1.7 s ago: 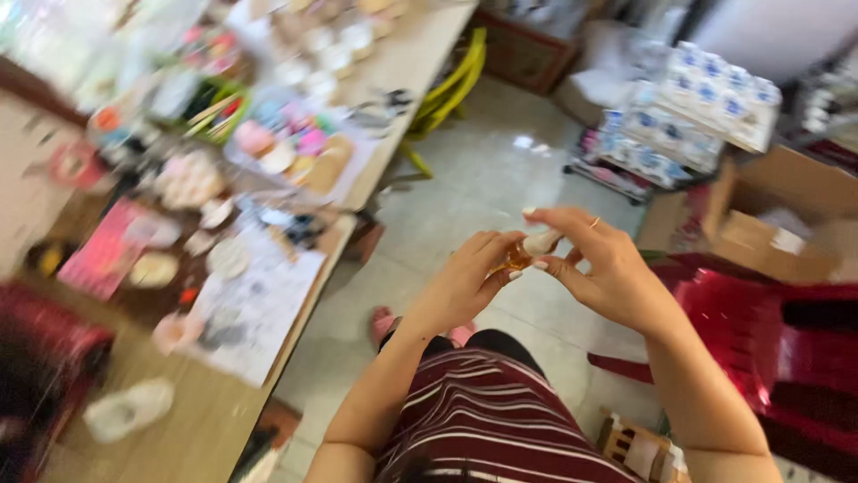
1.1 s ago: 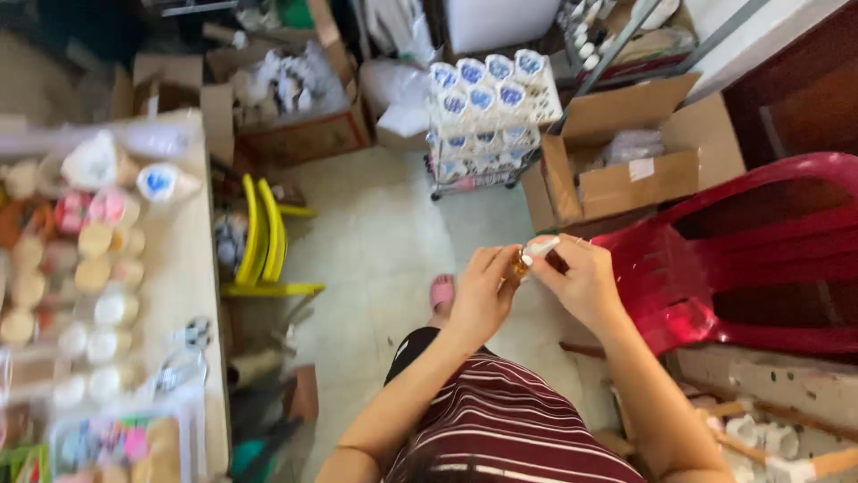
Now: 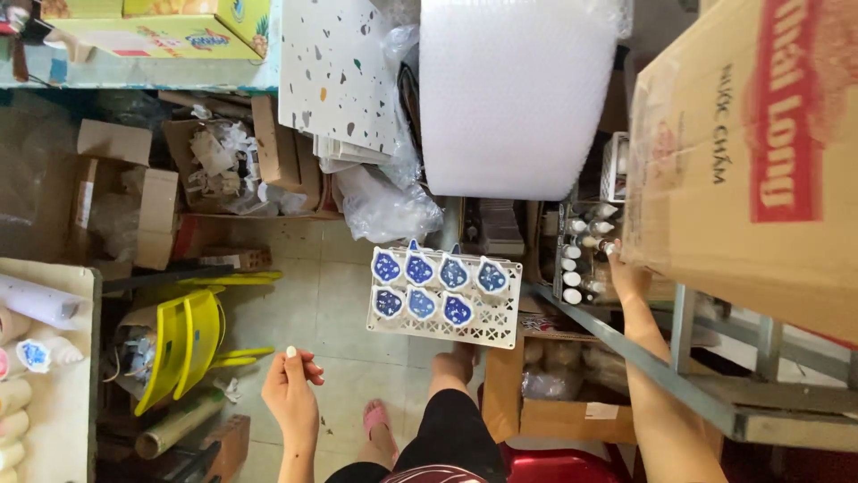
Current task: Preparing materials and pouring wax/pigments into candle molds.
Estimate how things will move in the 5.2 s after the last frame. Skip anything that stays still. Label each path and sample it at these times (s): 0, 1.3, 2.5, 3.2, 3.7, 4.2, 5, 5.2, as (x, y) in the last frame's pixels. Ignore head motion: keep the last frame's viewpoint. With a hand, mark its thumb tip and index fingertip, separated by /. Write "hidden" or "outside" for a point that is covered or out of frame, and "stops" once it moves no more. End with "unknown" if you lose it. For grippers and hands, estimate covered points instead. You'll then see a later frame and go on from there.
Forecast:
left hand: (290, 350)/(310, 360) outside outside outside outside outside outside outside
right hand: (613, 246)/(619, 241) outside outside outside outside outside outside outside

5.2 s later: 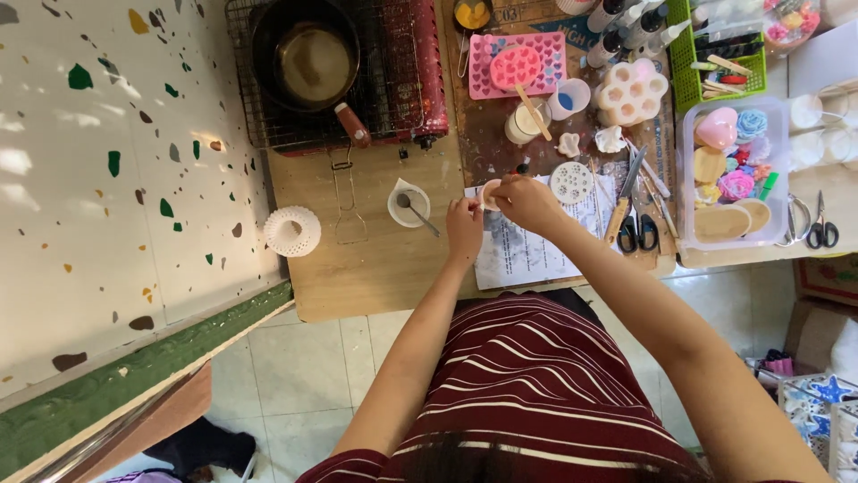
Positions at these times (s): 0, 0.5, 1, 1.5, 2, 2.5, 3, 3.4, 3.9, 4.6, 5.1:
right hand: (498, 203)/(495, 202) (499, 200)/(495, 198) (503, 202)/(504, 203) (502, 204)/(497, 202) (502, 197)/(496, 192) (506, 205)/(501, 202) (512, 203)/(506, 197) (514, 200)/(511, 199) (512, 205)/(512, 204) stops

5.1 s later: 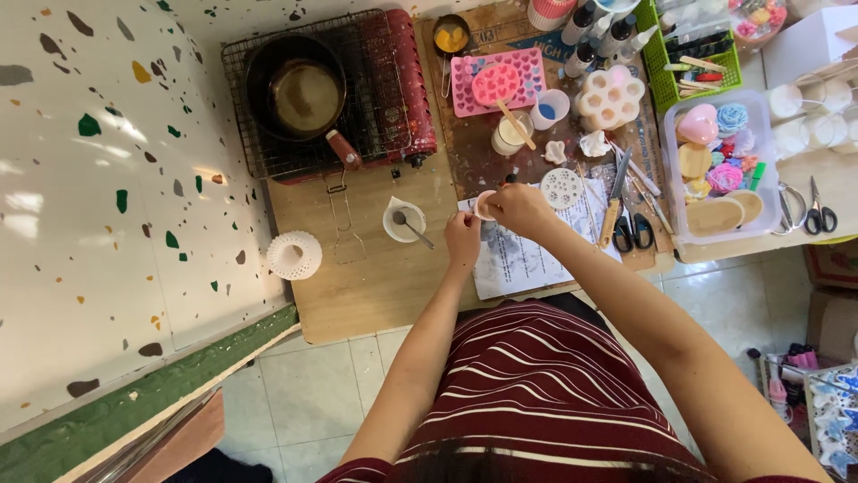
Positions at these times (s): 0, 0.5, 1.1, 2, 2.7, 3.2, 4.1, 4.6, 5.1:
left hand: (476, 215)/(473, 220) (476, 214)/(473, 219) (500, 224)/(479, 184) (496, 214)/(467, 174) (490, 220)/(468, 188) (472, 211)/(472, 215) (473, 212)/(470, 212) (472, 211)/(470, 212) (473, 235)/(473, 203)
right hand: (494, 212)/(499, 213) (491, 205)/(496, 207) (495, 210)/(499, 210) (491, 210)/(496, 208) (492, 202)/(499, 205) (491, 203)/(494, 204) (495, 211)/(502, 212) (490, 208)/(496, 211) (492, 194)/(498, 196)

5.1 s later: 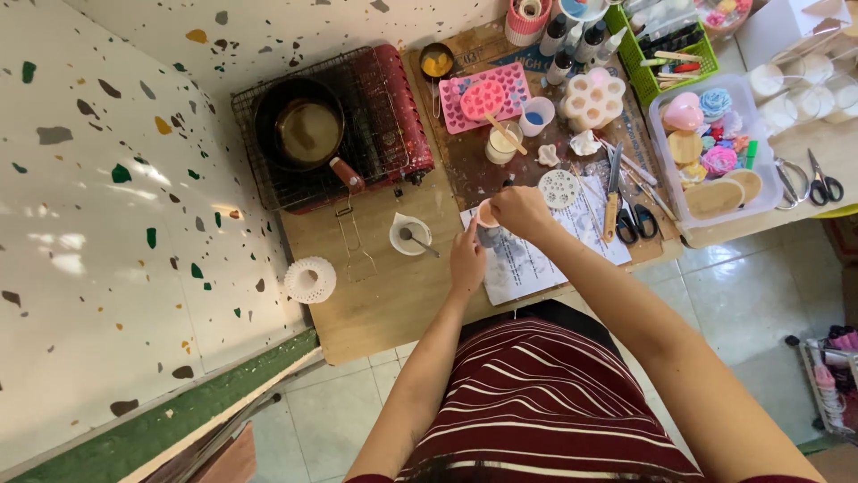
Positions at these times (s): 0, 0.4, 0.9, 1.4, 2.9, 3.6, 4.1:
left hand: (478, 246)/(474, 214) (478, 246)/(475, 215) (480, 249)/(473, 215) (482, 249)/(473, 215) (486, 250)/(474, 217) (467, 262)/(461, 260) (416, 268)/(389, 270)

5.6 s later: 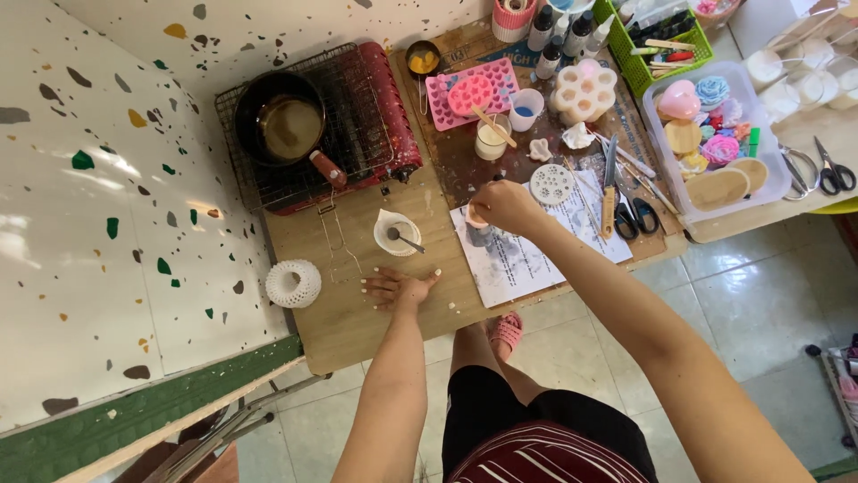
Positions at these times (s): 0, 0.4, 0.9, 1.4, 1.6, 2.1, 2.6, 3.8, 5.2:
thin metal stirring spoon: hidden hidden hidden hidden hidden hidden (496, 220) (522, 240) (522, 240)
clear plastic pipette: hidden hidden hidden hidden hidden hidden hidden (676, 214) (633, 209)
right hand: (479, 212)/(488, 213) (481, 211)/(489, 212) (477, 204)/(477, 202) (484, 210)/(489, 210) (483, 211)/(487, 210) (478, 207)/(481, 207) (517, 237)/(511, 226) (686, 222)/(699, 214) (642, 228)/(649, 217)

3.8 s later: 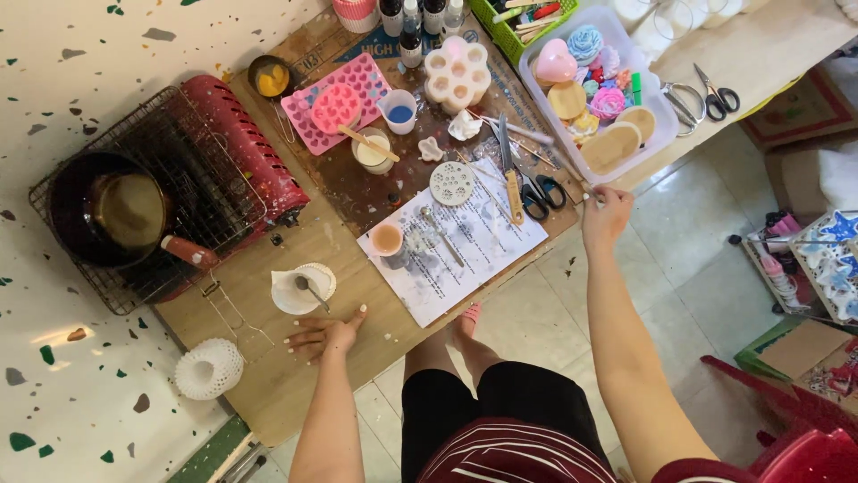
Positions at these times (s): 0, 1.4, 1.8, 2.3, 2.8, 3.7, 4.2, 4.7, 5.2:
clear plastic pipette: (579, 192) (530, 218) (417, 255) (390, 248) stops
right hand: (590, 198)/(600, 187) (543, 237)/(547, 223) (441, 240)/(440, 237) (395, 240)/(398, 238) stops

